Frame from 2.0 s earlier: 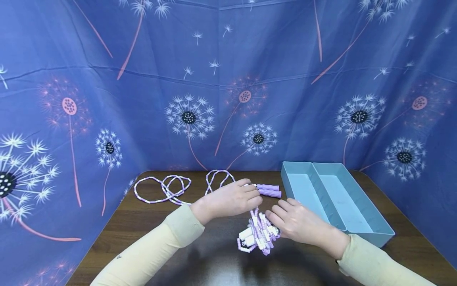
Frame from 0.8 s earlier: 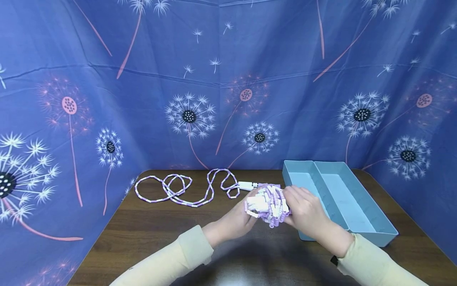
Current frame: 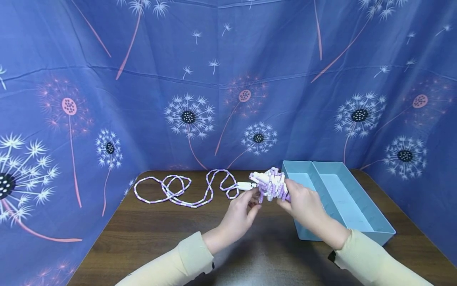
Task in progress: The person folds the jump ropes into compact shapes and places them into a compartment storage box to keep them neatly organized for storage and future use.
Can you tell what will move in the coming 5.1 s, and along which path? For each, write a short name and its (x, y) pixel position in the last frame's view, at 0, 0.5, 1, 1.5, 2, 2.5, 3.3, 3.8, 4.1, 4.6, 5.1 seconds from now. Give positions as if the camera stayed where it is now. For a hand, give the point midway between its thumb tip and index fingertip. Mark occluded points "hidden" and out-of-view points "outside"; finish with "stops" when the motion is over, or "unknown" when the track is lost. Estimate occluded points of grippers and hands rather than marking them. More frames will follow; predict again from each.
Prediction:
purple and white beaded jump rope: (272, 185) (272, 184) (275, 183) (275, 191) (273, 198) (271, 200) (273, 202) (273, 201) (272, 199) (272, 201) (269, 203)
left hand: (266, 200) (266, 195) (265, 185) (268, 186) (269, 188) (268, 193) (266, 191) (265, 190) (265, 185) (266, 188) (260, 184)
right hand: (287, 197) (286, 198) (281, 202) (275, 208) (272, 213) (271, 217) (270, 216) (270, 217) (270, 215) (274, 217) (273, 220)

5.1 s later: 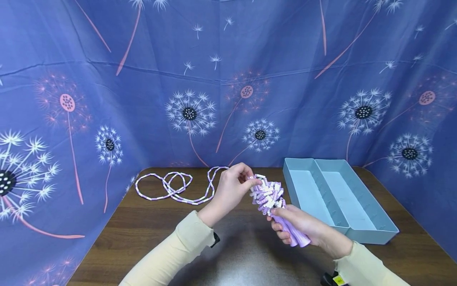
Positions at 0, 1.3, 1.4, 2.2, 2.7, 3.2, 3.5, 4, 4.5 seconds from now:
purple and white beaded jump rope: (271, 202) (301, 180) (304, 177) (328, 166) (342, 168) (348, 174) (348, 179) (343, 185) (343, 188)
left hand: (262, 182) (276, 185) (277, 186) (296, 201) (308, 214) (315, 227) stops
right hand: (275, 219) (304, 197) (307, 195) (330, 184) (345, 185) (354, 189) (358, 194) (358, 199) (355, 202)

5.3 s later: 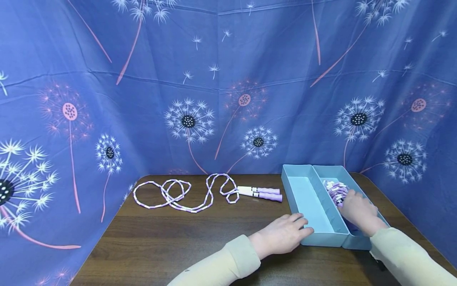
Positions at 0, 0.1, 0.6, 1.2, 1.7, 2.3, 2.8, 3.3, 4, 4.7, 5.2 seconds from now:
purple and white beaded jump rope: (338, 194) (337, 194) (345, 214) (344, 202) stops
left hand: (311, 237) (311, 237) (298, 224) (269, 202) (260, 195) (257, 194) (255, 198) (253, 199) (249, 200) (254, 202) (256, 205)
right hand: (355, 204) (355, 202) (339, 191) (306, 183) (297, 195) (293, 207) (289, 206) (285, 203) (280, 201) (273, 202) (271, 206)

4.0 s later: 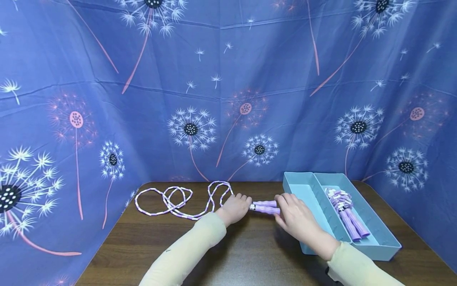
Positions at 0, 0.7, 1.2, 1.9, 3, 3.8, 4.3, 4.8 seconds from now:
purple and white beaded jump rope: (213, 201) (213, 203) (213, 204) (215, 205) (217, 206) (243, 207) (247, 201) (250, 196)
left hand: (250, 207) (255, 208) (257, 211) (261, 215) (255, 215) (251, 207) (253, 207) (257, 213)
right hand: (281, 208) (274, 209) (272, 213) (275, 219) (270, 216) (277, 206) (284, 192) (287, 188)

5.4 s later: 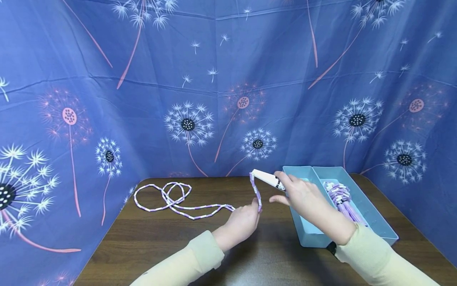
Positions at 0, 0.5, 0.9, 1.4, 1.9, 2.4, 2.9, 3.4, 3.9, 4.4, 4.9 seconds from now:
purple and white beaded jump rope: (256, 191) (261, 189) (264, 187) (265, 186) (265, 192) (265, 198) (266, 194) (263, 193) (263, 200) (263, 208) (269, 213)
left hand: (263, 210) (278, 215) (285, 217) (286, 223) (282, 227) (273, 225) (260, 213) (272, 210) (278, 228) (273, 231) (266, 215)
right hand: (278, 189) (277, 192) (279, 191) (282, 191) (289, 195) (289, 202) (285, 202) (280, 208) (285, 205) (285, 211) (282, 213)

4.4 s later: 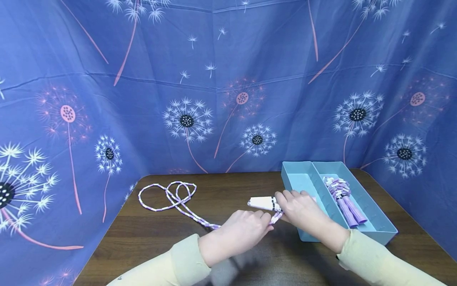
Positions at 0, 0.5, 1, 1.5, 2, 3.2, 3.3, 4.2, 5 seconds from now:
purple and white beaded jump rope: (263, 204) (268, 209) (264, 217) (261, 216) (261, 209) (264, 190) (264, 190) (266, 193) (267, 203)
left hand: (272, 227) (265, 212) (260, 203) (260, 196) (260, 196) (264, 209) (265, 210) (265, 211) (260, 201)
right hand: (285, 206) (281, 208) (281, 206) (279, 205) (278, 200) (286, 183) (286, 183) (285, 188) (283, 195)

